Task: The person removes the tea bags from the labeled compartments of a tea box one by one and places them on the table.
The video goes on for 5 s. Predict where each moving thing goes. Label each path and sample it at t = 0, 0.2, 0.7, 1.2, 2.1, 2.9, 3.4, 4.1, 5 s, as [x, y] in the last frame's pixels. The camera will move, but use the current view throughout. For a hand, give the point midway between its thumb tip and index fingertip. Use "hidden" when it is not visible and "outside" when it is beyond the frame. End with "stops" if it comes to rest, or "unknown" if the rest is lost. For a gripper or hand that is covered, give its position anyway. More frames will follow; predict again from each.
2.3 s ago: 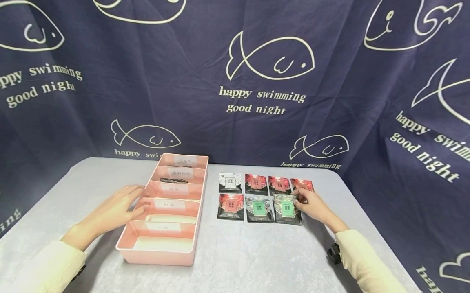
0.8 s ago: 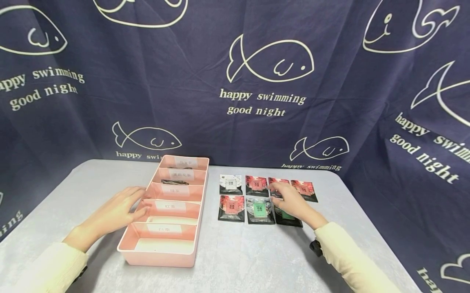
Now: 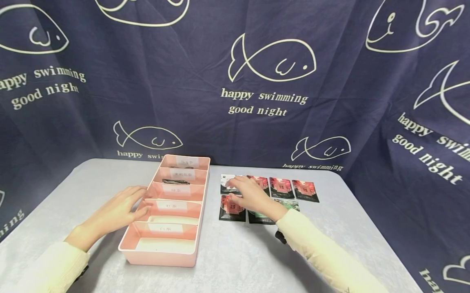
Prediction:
teal-label tea bag: [175, 181] [175, 181] [175, 181] [175, 181] [175, 180] [176, 179] [179, 176] [186, 167] [229, 179]
right hand: [232, 191] [223, 190] [205, 184] [191, 179] [187, 179] [190, 178] [193, 174] [199, 162] [242, 172]

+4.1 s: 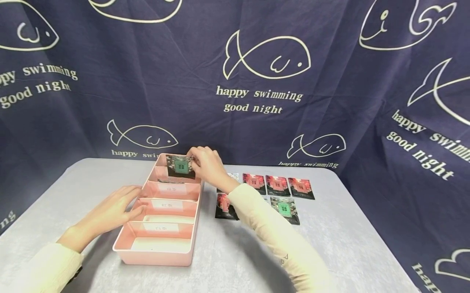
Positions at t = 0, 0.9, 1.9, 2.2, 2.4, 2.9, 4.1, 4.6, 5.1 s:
teal-label tea bag: [181, 166] [225, 178] [284, 198] [298, 200] [306, 202] [314, 210] stops
right hand: [194, 160] [237, 171] [300, 192] [315, 194] [323, 195] [329, 202] [324, 203] [321, 196] [299, 193]

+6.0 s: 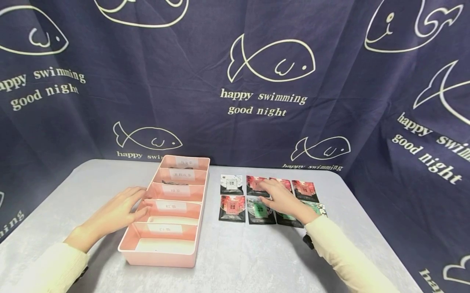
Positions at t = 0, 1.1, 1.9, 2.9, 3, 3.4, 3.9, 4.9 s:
teal-label tea bag: [173, 182] [173, 182] [173, 182] [173, 182] [173, 182] [176, 182] [179, 180] [196, 169]
right hand: [261, 194] [215, 184] [193, 184] [189, 188] [188, 187] [187, 186] [192, 179] [209, 161]

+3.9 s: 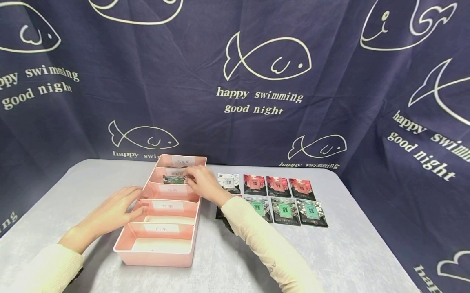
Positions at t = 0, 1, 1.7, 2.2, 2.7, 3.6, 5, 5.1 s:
teal-label tea bag: [175, 179] [192, 168] [217, 182] [227, 203] [228, 222] [226, 239] stops
right hand: [188, 179] [206, 160] [231, 173] [241, 193] [242, 212] [241, 227] [238, 209] [235, 205]

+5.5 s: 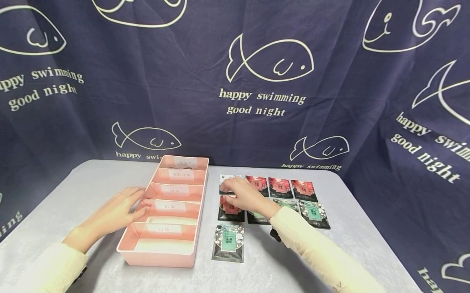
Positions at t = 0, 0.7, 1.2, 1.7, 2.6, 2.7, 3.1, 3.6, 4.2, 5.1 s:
brown tea bag with yellow label: hidden hidden hidden hidden hidden hidden hidden hidden [184, 164] [197, 160]
right hand: [227, 194] [209, 176] [201, 170] [195, 171] [192, 172] [192, 172] [192, 171] [194, 169] [197, 161] [211, 152]

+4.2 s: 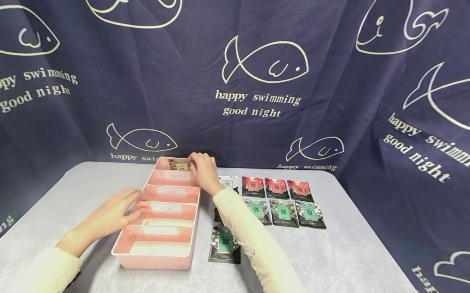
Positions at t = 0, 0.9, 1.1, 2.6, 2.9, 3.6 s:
brown tea bag with yellow label: [180, 165] [193, 161] [199, 166] [258, 233] [261, 240] [261, 244]
right hand: [194, 162] [207, 153] [214, 157] [272, 220] [275, 227] [273, 230]

